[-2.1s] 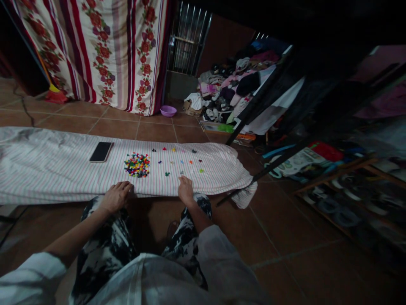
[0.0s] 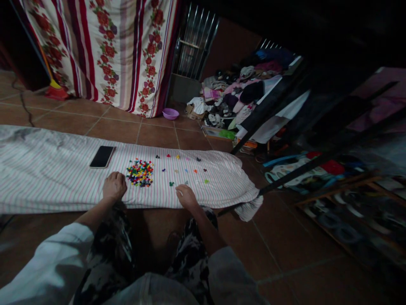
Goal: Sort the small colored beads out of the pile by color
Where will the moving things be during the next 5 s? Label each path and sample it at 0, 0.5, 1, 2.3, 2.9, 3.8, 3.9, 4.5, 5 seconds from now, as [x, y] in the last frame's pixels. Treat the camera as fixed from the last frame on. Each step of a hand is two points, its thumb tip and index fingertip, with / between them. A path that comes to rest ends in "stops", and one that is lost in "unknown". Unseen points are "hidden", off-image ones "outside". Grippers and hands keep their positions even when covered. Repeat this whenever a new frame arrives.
brown bead: hidden hidden hidden [150, 179] [188, 170] [204, 169] stops
right hand: [178, 192]/[174, 190] [163, 186]/[158, 184] [154, 182]/[149, 182] [153, 182]/[150, 183] [190, 173]/[186, 170] [207, 174]/[204, 170] [208, 174]/[205, 170] [206, 171]/[203, 168] [157, 187]/[153, 187]

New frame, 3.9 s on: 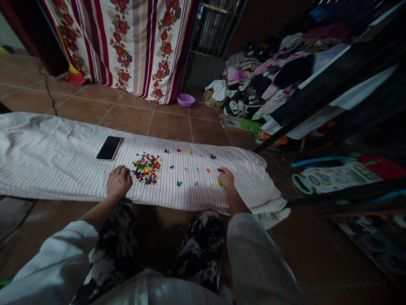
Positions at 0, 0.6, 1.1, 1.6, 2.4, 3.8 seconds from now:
orange bead: hidden hidden hidden hidden [156, 183] [177, 172]
right hand: [222, 174]/[219, 169] [221, 171]/[217, 167] [164, 185]/[160, 185] [155, 185]/[153, 183] [157, 185]/[155, 186] [178, 176]/[175, 172]

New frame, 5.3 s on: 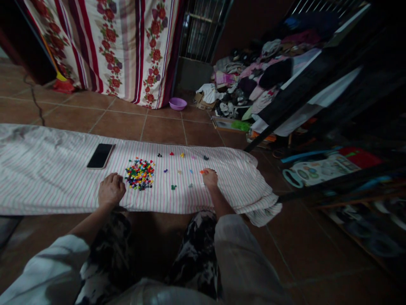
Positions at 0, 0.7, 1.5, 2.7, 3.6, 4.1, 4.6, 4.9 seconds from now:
cream bead: hidden hidden hidden [149, 181] [180, 169] stops
right hand: [205, 174]/[202, 171] [207, 174]/[203, 170] [161, 182]/[156, 181] [151, 182]/[150, 182] [182, 173]/[180, 169] stops

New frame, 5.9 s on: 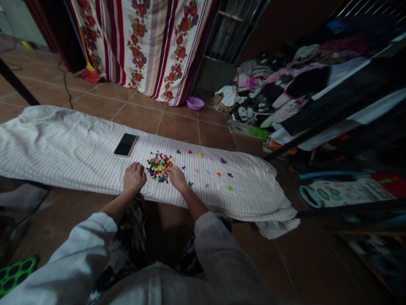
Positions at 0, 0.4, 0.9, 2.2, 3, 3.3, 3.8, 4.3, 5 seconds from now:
gray bead: hidden hidden [166, 167] [208, 186] stops
right hand: [170, 172]/[165, 171] [168, 170]/[166, 170] [168, 169]/[167, 170] [211, 192]/[208, 187] [207, 188]/[206, 183] [208, 189]/[207, 184] [184, 186]/[180, 184] [168, 184]/[167, 181] [174, 182]/[170, 179]

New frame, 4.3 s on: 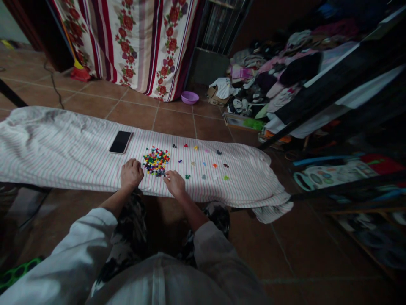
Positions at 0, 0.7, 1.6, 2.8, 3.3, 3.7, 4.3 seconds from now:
black bead: [164, 175] [169, 173] [176, 148] stops
small pale bead: hidden hidden hidden hidden hidden [166, 153] [187, 161]
right hand: [165, 178]/[165, 175] [171, 175]/[167, 173] [179, 150]/[176, 149] [172, 154]/[169, 153] [168, 154]/[169, 154] [168, 154]/[167, 154] [186, 163]/[185, 160]

